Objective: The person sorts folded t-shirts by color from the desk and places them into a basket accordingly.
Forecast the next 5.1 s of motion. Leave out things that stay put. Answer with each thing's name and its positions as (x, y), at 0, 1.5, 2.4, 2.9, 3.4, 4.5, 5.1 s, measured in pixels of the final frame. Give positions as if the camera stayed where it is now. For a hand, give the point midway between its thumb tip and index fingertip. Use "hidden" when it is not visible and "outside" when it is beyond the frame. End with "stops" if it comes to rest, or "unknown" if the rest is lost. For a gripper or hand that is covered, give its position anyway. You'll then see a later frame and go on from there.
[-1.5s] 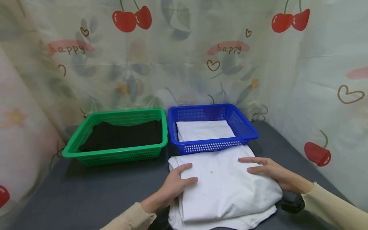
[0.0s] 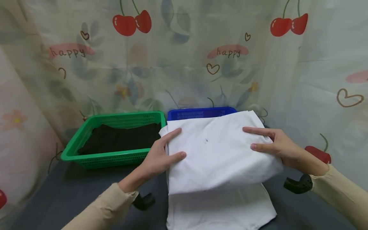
folded white t-shirt with small dark mark: (220, 152) (212, 133) stops
folded plain white t-shirt: (219, 206) (219, 206) (219, 206) (219, 206) (215, 192) (214, 192) (212, 187)
left hand: (184, 139) (183, 121) (181, 168) (174, 176) (181, 176) (184, 176) (181, 173)
right hand: (245, 136) (234, 122) (244, 159) (250, 166) (243, 170) (238, 176) (239, 165)

